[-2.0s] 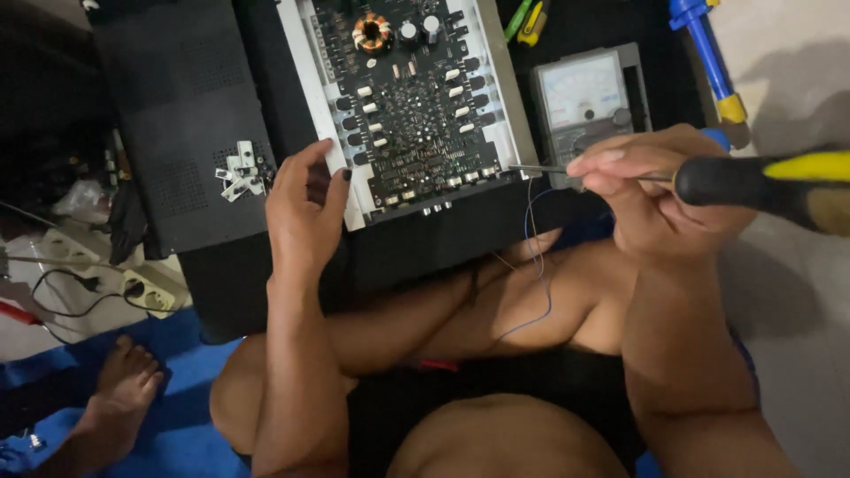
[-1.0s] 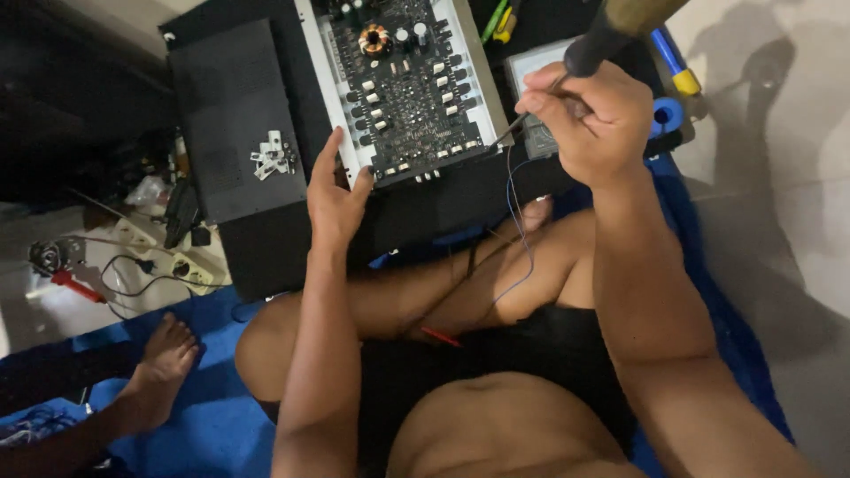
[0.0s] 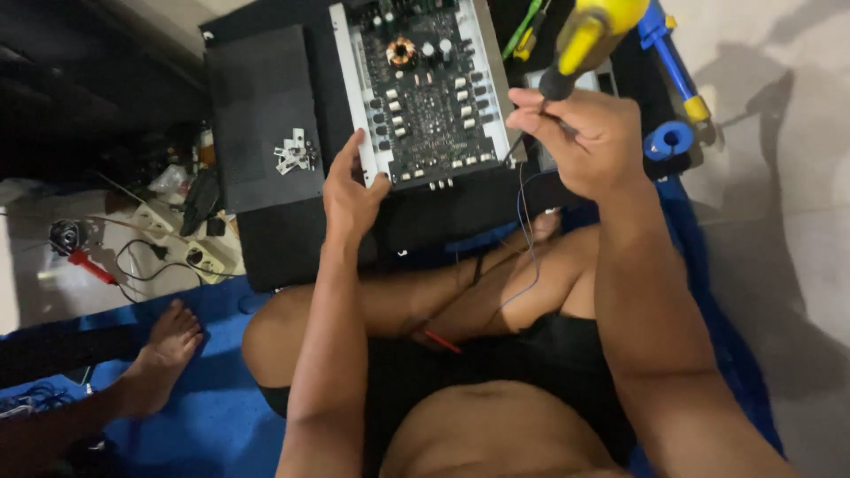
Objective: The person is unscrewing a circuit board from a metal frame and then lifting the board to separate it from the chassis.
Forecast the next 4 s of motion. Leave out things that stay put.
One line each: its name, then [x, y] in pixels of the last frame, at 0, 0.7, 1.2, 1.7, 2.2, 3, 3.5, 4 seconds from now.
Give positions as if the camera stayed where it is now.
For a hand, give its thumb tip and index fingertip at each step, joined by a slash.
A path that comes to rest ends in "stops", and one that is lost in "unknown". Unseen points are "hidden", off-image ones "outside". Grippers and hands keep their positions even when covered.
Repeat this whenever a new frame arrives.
yellow and black screwdriver: [560, 77] [537, 80] [519, 80] [511, 100] [519, 80] [607, 97] [543, 112] [457, 139]
metal amplifier chassis with circuit board: [420, 85] [421, 85] [421, 91] [416, 92] [419, 89] [406, 110] stops
left hand: [380, 180]/[359, 136] [455, 193]/[450, 170] [451, 191]/[451, 168] [472, 188]/[476, 168] [474, 188]/[477, 166] [448, 174]/[447, 163] [266, 177]/[260, 168] [298, 164]/[291, 150]
right hand: [521, 117]/[518, 99] [505, 127]/[517, 117] [500, 131]/[504, 111] [486, 135]/[497, 121] [496, 134]/[500, 114] [589, 99]/[605, 82] [527, 111]/[537, 96] [449, 136]/[455, 123]

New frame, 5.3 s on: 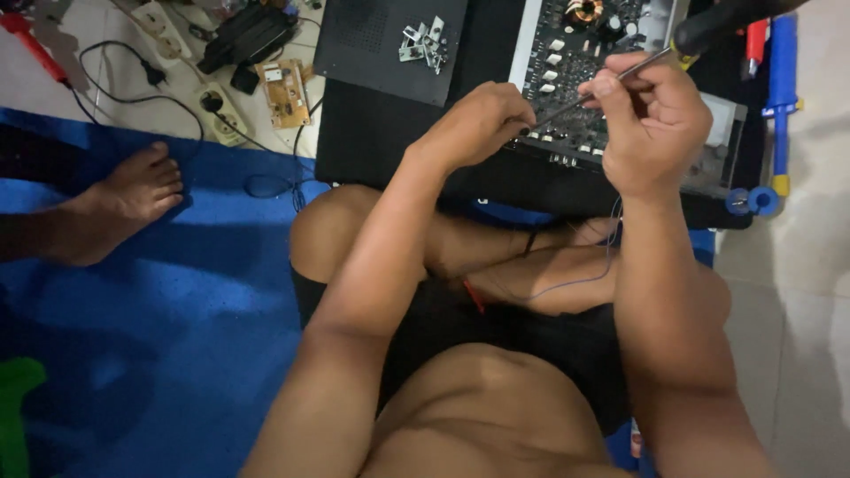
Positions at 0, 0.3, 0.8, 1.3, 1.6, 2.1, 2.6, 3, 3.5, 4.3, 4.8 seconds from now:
yellow and black screwdriver: [677, 46] [666, 46] [647, 39] [663, 25] [668, 42] [673, 49] [765, 57] outside [824, 162] [778, 147] [802, 146]
metal amplifier chassis with circuit board: [591, 60] [589, 62] [607, 40] [612, 46] [608, 52] [604, 48] [605, 44] [619, 50] stops
left hand: [520, 129]/[528, 125] [520, 128]/[531, 124] [543, 135]/[529, 121] [524, 141]/[537, 108] [516, 143]/[531, 111] [504, 148]/[526, 114] [522, 129]/[532, 107] [452, 64]/[455, 53] [442, 57]/[445, 42] [434, 51]/[441, 34] [463, 55]/[468, 37]
right hand: [600, 79]/[616, 66] [587, 81]/[607, 68] [564, 102]/[578, 81] [587, 79]/[597, 64] [592, 83]/[607, 67] [593, 89]/[616, 53] [676, 72]/[708, 45] outside [822, 122]/[835, 115] [773, 127]/[790, 105] [817, 147]/[835, 92]

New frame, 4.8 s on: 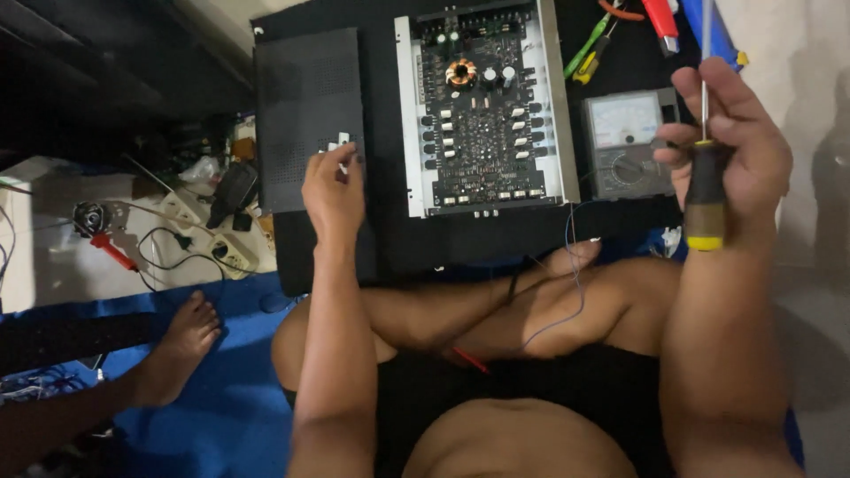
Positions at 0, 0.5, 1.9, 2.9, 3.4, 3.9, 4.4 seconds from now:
yellow and black screwdriver: [705, 126] [672, 141] [663, 132] [662, 130] [663, 130] [657, 133] [650, 134]
metal amplifier chassis with circuit board: [483, 106] [477, 109] [474, 105] [466, 102] stops
left hand: [357, 165]/[354, 150] [412, 177]/[400, 158] [416, 185]/[396, 158] [328, 160]/[294, 135] [326, 152]/[316, 130] [328, 149]/[319, 133] [333, 149]/[328, 136]
right hand: [722, 121]/[709, 63] [694, 125]/[665, 78] [685, 120]/[660, 77] [685, 126]/[661, 79] [693, 115]/[659, 72] [691, 115]/[657, 82] [676, 122]/[651, 81]

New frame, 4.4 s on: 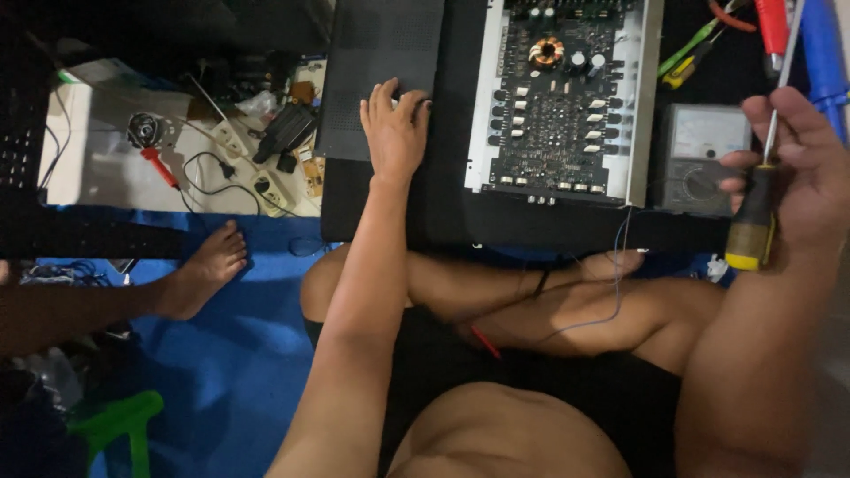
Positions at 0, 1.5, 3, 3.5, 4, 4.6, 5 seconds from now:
yellow and black screwdriver: [769, 146] hidden hidden hidden outside outside outside
metal amplifier chassis with circuit board: [563, 88] [584, 89] [597, 117] [599, 135] [575, 128] [577, 149] [573, 150]
left hand: [424, 109]/[423, 96] [506, 155]/[483, 103] [527, 153]/[504, 96] [524, 147]/[501, 94] [507, 140]/[485, 88] [506, 127]/[490, 76] [505, 125]/[489, 75]
right hand: [804, 136]/[784, 91] [689, 321]/[635, 298] unknown

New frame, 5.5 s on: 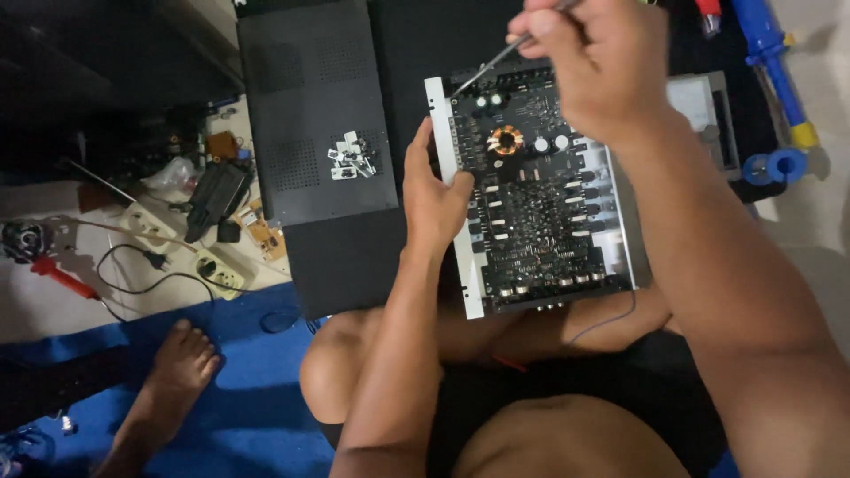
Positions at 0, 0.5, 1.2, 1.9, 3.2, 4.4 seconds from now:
yellow and black screwdriver: [545, 19] [484, 30] [459, 18] outside outside [462, 12]
right hand: [538, 11]/[525, 9] [484, 22]/[475, 24] [452, 6]/[453, 7] outside [443, 1]/[450, 2] outside

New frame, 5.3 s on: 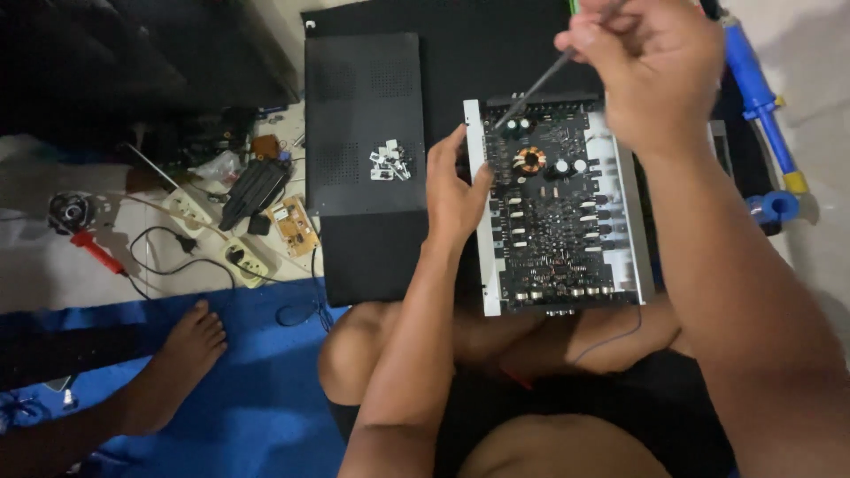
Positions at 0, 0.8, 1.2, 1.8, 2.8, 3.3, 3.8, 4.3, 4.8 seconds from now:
yellow and black screwdriver: [584, 37] [823, 83] outside [694, 191] [642, 185] [640, 197] [651, 196] [645, 203] [645, 203]
metal amplifier chassis with circuit board: [555, 202] [563, 211] [563, 211] [549, 206] [545, 199] [540, 205] [556, 202] [544, 219] [540, 233]
gray analog multimeter: [719, 157] [719, 157] [719, 157] [685, 177] [709, 182] stops
left hand: [487, 172]/[465, 131] [414, 179]/[413, 162] [430, 182]/[425, 164] [479, 216]/[457, 173] [475, 214]/[458, 172] [466, 210]/[454, 169] [487, 225]/[484, 203] [495, 307]/[504, 294] [488, 316]/[494, 299]
right hand: [580, 27]/[588, 14] outside outside [681, 208]/[680, 174] [630, 213]/[632, 188] [631, 209]/[637, 183] [637, 210]/[649, 195] [612, 306]/[610, 283] [612, 312]/[616, 297]

